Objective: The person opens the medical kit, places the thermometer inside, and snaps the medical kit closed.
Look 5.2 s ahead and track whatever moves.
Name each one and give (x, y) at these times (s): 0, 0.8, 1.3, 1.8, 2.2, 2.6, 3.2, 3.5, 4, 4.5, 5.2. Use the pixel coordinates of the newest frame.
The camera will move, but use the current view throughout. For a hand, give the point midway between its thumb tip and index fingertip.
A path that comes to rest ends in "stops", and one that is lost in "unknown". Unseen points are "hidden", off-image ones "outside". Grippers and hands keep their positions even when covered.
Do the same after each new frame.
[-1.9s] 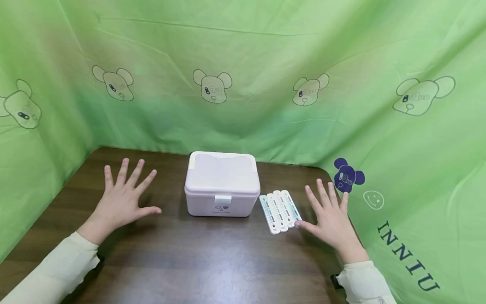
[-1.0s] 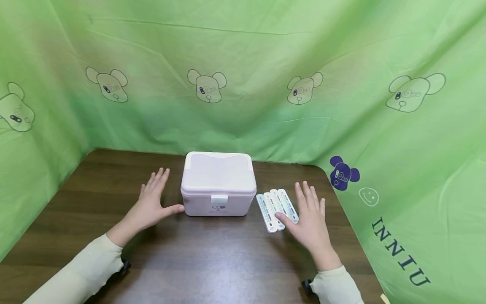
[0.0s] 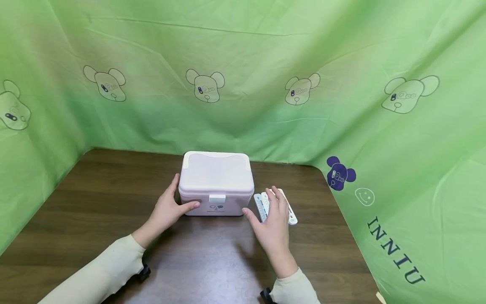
right hand: (268, 199) (241, 204) (230, 202) (233, 198) (233, 199) (233, 200) (235, 204) (234, 207) (233, 208) (241, 210) (269, 196)

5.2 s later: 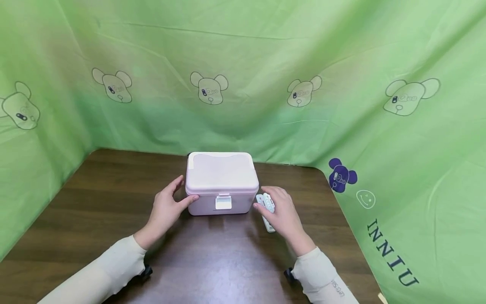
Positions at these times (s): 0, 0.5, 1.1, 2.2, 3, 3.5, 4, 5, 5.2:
left hand: (204, 186) (206, 184) (204, 185) (205, 156) (209, 129) (209, 129) (210, 142) (208, 150) (208, 151)
right hand: (270, 196) (266, 188) (264, 193) (274, 165) (274, 137) (268, 137) (265, 148) (263, 155) (263, 157)

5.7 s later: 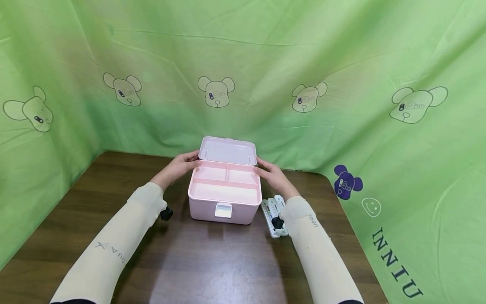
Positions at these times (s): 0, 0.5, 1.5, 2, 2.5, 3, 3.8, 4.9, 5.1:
thermometer in white case: (285, 211) (285, 211) (285, 211) (285, 211) (285, 211) (285, 211) (301, 218) (296, 200) (290, 200)
left hand: (213, 156) (213, 156) (211, 182) (214, 188) stops
right hand: (268, 162) (268, 165) (279, 185) (297, 205) (310, 217) (311, 225) (311, 231) (322, 206) (319, 203)

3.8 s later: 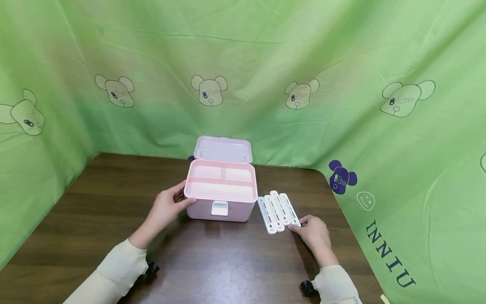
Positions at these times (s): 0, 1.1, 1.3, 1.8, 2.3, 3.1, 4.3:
thermometer in white case: (290, 209) (288, 192) (283, 190) (273, 185) (261, 187) (250, 193) (234, 192)
right hand: (307, 226) (317, 202) (314, 198) (305, 192) (295, 189) (280, 190) (266, 190)

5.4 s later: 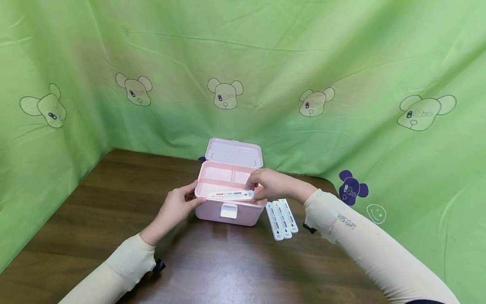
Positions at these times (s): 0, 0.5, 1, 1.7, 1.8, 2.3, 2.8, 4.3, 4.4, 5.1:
thermometer in white case: (231, 195) (224, 195) (221, 193) stops
right hand: (263, 196) (257, 196) (253, 195) (253, 199) (253, 199) (254, 199) (258, 193) (305, 212) (308, 215) (309, 226)

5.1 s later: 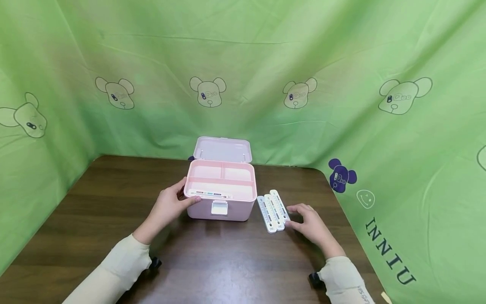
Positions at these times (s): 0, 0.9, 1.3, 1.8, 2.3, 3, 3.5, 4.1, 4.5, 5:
thermometer in white case: (280, 207) (280, 206) (280, 206) (283, 204) (285, 195) (287, 179) (275, 180) (263, 184) (258, 186) (253, 188)
right hand: (299, 216) (298, 220) (298, 221) (305, 217) (311, 207) (315, 189) (305, 187) (294, 186) (287, 185) (283, 186)

